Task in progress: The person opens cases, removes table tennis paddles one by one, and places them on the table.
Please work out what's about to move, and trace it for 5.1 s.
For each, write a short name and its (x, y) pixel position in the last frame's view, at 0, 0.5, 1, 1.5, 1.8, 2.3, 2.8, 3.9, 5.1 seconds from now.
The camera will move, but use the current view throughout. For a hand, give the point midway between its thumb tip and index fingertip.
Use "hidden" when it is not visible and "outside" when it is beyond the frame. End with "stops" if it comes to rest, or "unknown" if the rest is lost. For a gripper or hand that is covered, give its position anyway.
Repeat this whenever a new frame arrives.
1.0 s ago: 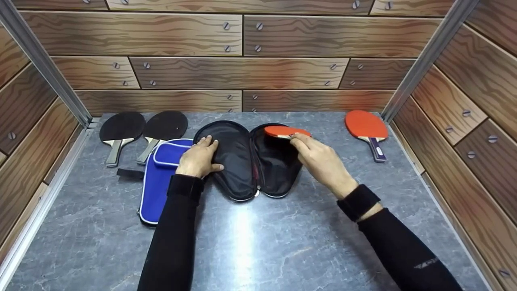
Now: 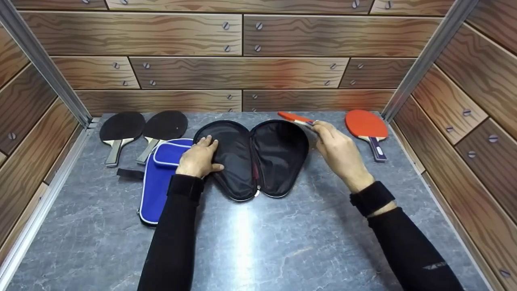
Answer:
red table tennis paddle: (301, 120) (311, 119) (318, 122) (323, 125) (324, 126) (325, 129) (326, 129) stops
right hand: (322, 137) (332, 135) (337, 136) (337, 141) (337, 145) (337, 152) (339, 155) (342, 157) (307, 161)

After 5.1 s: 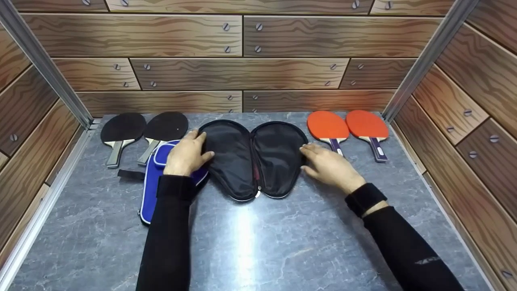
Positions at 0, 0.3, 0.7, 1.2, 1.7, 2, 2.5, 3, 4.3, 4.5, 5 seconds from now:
maroon paddle case with black lining: (253, 158) (253, 159) (253, 158) (257, 159) (259, 161) (259, 163) (258, 165) stops
left hand: (219, 148) (215, 146) (220, 141) (232, 130) (242, 128) (244, 131) (254, 137) (268, 142) (281, 154) stops
right hand: (308, 161) (300, 169) (299, 172) (299, 177) (295, 180) (293, 183) (290, 184) (289, 184) (297, 177) (291, 179) (269, 200)

